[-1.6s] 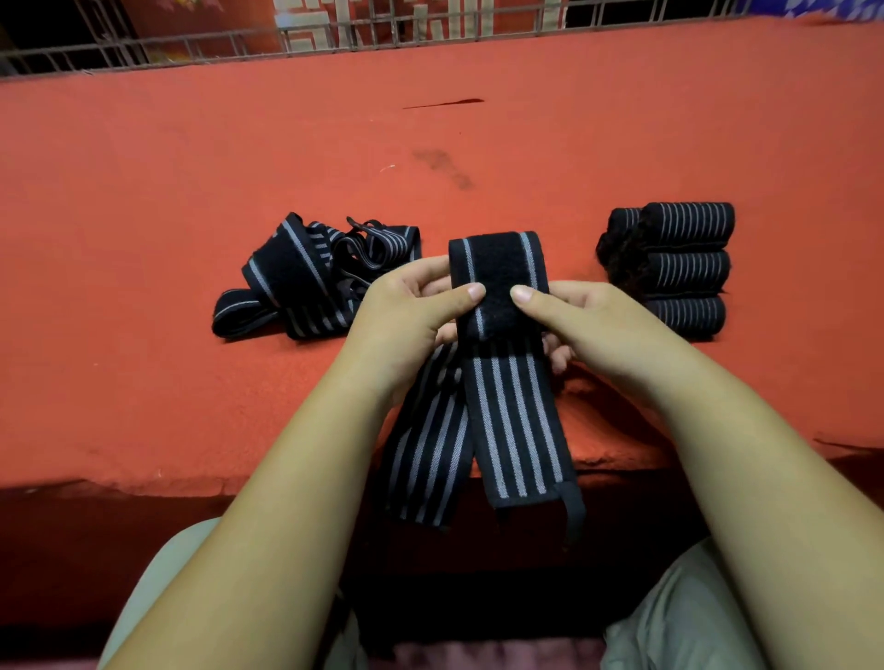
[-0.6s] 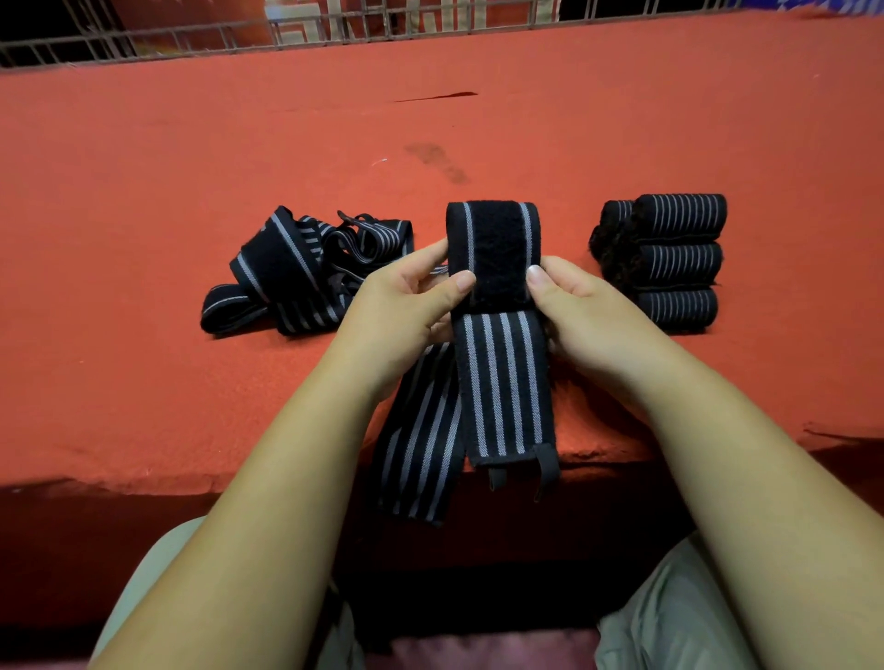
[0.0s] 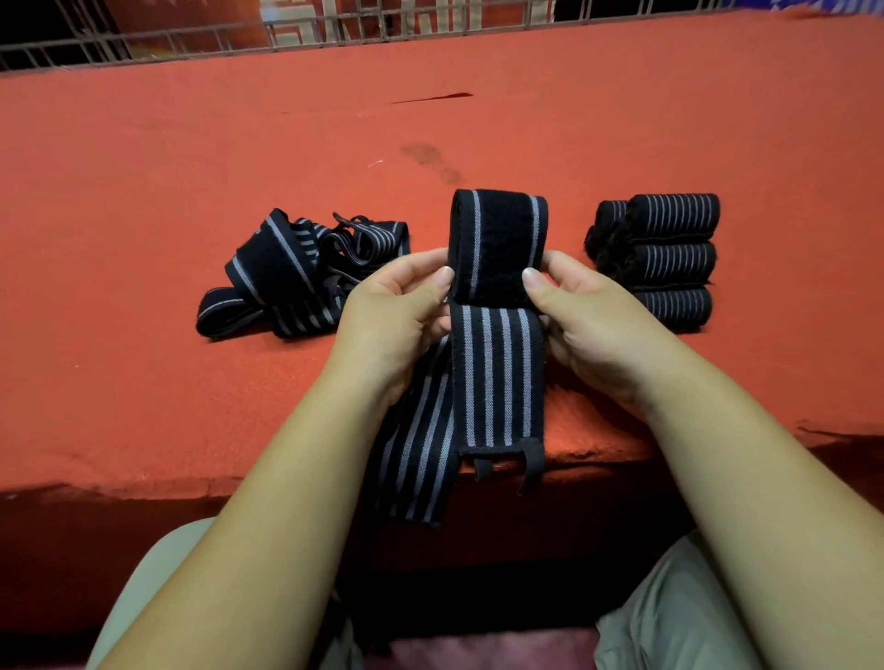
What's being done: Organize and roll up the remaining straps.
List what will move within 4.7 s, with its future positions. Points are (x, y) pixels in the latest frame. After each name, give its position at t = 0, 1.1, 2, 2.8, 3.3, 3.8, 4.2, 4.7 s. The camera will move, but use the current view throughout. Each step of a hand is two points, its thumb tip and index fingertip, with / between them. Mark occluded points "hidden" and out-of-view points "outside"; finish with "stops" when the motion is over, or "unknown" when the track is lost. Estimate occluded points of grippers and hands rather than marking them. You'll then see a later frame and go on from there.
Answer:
black strap with grey stripes: (496, 290) (492, 299) (498, 264) (509, 251) (543, 240) (560, 276) (565, 279) (549, 278)
left hand: (448, 279)/(459, 262) (470, 286)/(476, 287) (476, 294)/(489, 272) (486, 285)/(469, 276) (516, 281)/(517, 262) (528, 320)/(557, 296) (529, 331)/(564, 308) (458, 306)/(491, 301)
right hand: (524, 275)/(499, 262) (537, 253)/(518, 245) (526, 264)/(493, 258) (539, 270)/(527, 232) (574, 261)/(553, 234) (583, 283)/(578, 284) (585, 282)/(590, 291) (571, 263)/(555, 249)

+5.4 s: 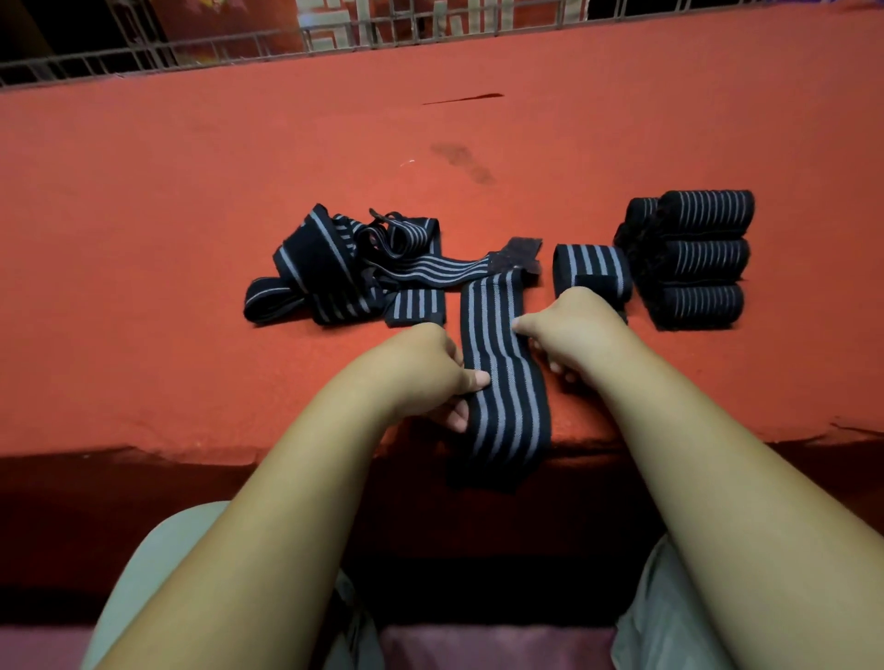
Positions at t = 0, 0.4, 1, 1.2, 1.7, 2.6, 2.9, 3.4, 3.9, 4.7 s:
black strap with grey stripes: (503, 376) (530, 377) (543, 386) stops
black strap with grey stripes: (435, 269) (435, 269) (438, 261) (485, 226) (462, 213) outside outside outside (394, 15) (516, 226)
tangled bunch of black striped straps: (329, 268) (329, 268) (329, 268) (332, 263) (331, 247) (246, 212) (249, 273) (208, 287) stops
left hand: (478, 379)/(462, 390) (523, 402)/(478, 411) (460, 294)/(462, 295) (454, 265)/(475, 247) (405, 293)/(438, 270) (155, 168)/(201, 114) (155, 237)/(180, 200) (259, 29)/(270, 30) (373, 210)/(371, 222) (466, 342)/(488, 347)
right hand: (520, 325)/(540, 353) (554, 322)/(562, 338) (524, 310)/(541, 328) (511, 251)/(507, 294) (494, 186)/(513, 221) outside outside outside outside (572, 61)/(564, 56)

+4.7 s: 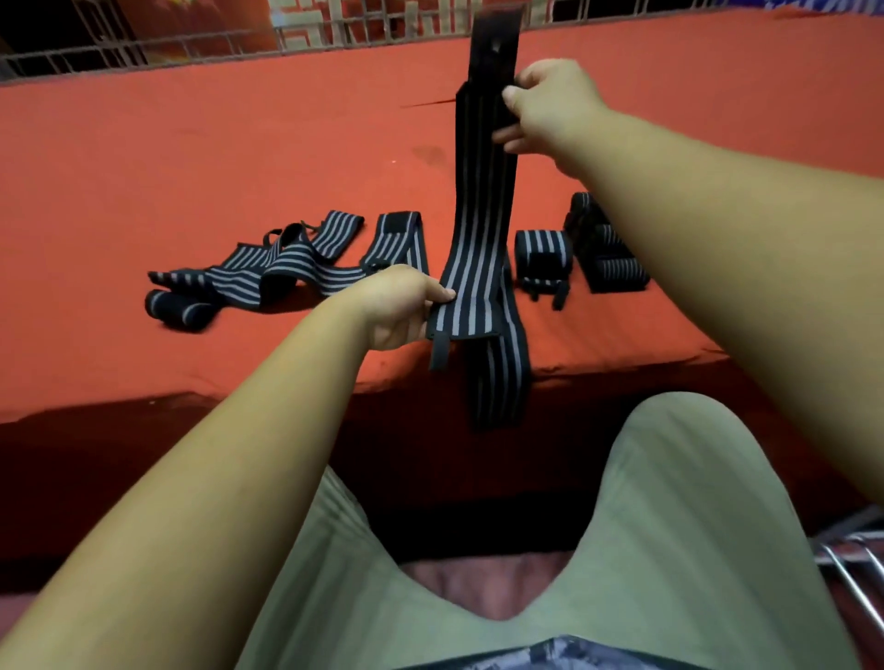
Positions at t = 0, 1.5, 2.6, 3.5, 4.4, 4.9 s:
black strap with grey stripes: (481, 214) (465, 340) (457, 355) (457, 355) (457, 355) hidden
black strap with grey stripes: (398, 242) (401, 247) (391, 204) (443, 215) (441, 280) (451, 298)
left hand: (447, 299)/(464, 303) (398, 267)/(377, 261) (341, 184)/(349, 192) (385, 148)/(386, 133) (415, 178)/(416, 171) (422, 178)/(421, 176)
right hand: (515, 96)/(511, 91) (464, 217)/(468, 205) (412, 229)/(410, 238) (482, 263)/(484, 259) (464, 316)/(484, 339) (466, 224)/(487, 229)

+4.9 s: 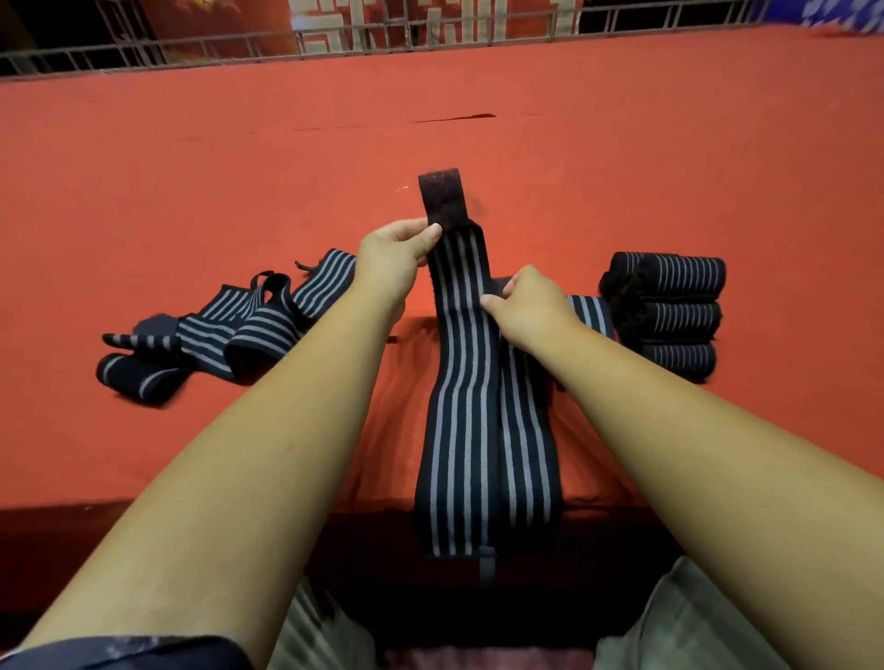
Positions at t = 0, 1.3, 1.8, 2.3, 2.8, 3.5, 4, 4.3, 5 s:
black strap with grey stripes: hidden hidden hidden (485, 354) (451, 371) (416, 305) (377, 271) (397, 299) (396, 284)
black strap with grey stripes: (463, 380) (462, 369) (460, 380) (453, 375) (444, 370) (397, 314) (327, 281) (357, 320) (357, 301)
left hand: (434, 233)/(433, 229) (435, 217)/(441, 211) (418, 231)/(441, 231) (408, 225)/(431, 228) (405, 191)/(424, 192) outside outside outside outside
right hand: (485, 290)/(509, 294) (471, 225)/(477, 225) (530, 260)/(489, 258) (476, 247)/(487, 257) (461, 168)/(454, 197) outside outside outside outside

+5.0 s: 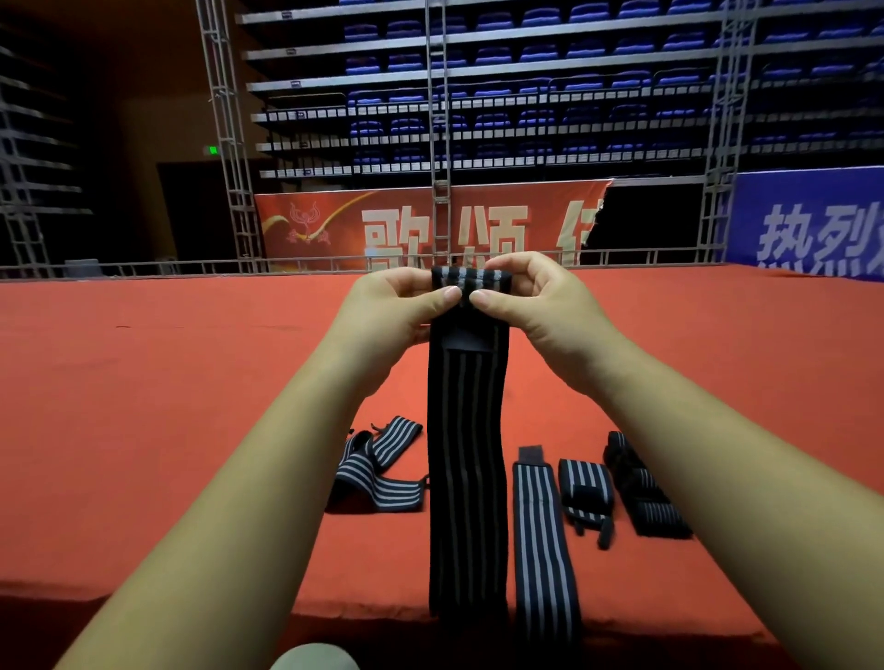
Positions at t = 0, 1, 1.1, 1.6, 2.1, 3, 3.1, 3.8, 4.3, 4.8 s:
black strap with grey stripes: (468, 435) (491, 497) (494, 510) (494, 501) (481, 524) (488, 527) (490, 521) (483, 511) (481, 505) (483, 500)
black strap with grey stripes: (467, 435) (490, 497) (493, 510) (493, 501) (479, 524) (487, 527) (489, 521) (482, 511) (480, 505) (481, 500)
left hand: (450, 296)/(456, 289) (474, 402)/(478, 403) (477, 417)/(480, 417) (480, 439)/(482, 429) (464, 450)/(464, 442) (457, 449)/(471, 467) (471, 457)/(483, 479) (467, 459)/(471, 450) (465, 467)/(468, 450) (462, 454)/(475, 460)
right hand: (479, 299)/(487, 274) (502, 387)/(493, 415) (503, 403)/(502, 432) (506, 430)/(496, 419) (500, 464)/(488, 480) (496, 462)/(491, 456) (500, 458)/(494, 449) (491, 460)/(485, 448) (514, 451)/(488, 443) (496, 469)/(493, 439)

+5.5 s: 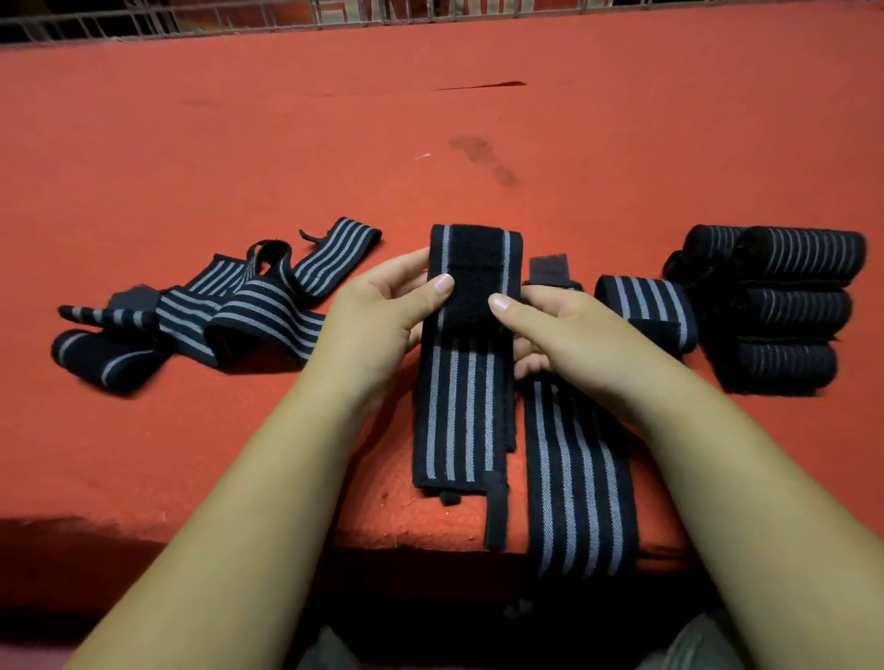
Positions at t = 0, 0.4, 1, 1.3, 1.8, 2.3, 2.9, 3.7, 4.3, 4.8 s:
black strap with grey stripes: (468, 332) (476, 324) (473, 319) (475, 307) (480, 306) (475, 295) (485, 305) (477, 295) (482, 292) (487, 285)
black strap with grey stripes: (467, 332) (475, 324) (471, 319) (474, 307) (479, 306) (474, 295) (485, 305) (477, 295) (482, 292) (487, 285)
left hand: (446, 291)/(451, 258) (441, 278)/(473, 268) (446, 287)/(459, 256) (442, 283)/(453, 272) (442, 291)/(449, 264) (433, 296)/(443, 258) (438, 282)/(434, 264) (448, 288)/(449, 259) (456, 306)/(460, 276) (464, 316)/(468, 285)
right hand: (494, 295)/(480, 303) (501, 290)/(489, 274) (500, 294)/(489, 258) (501, 284)/(502, 243) (505, 284)/(499, 248) (502, 288)/(490, 243) (516, 268)/(491, 255) (498, 295)/(535, 231) (498, 298)/(487, 281) (503, 294)/(494, 274)

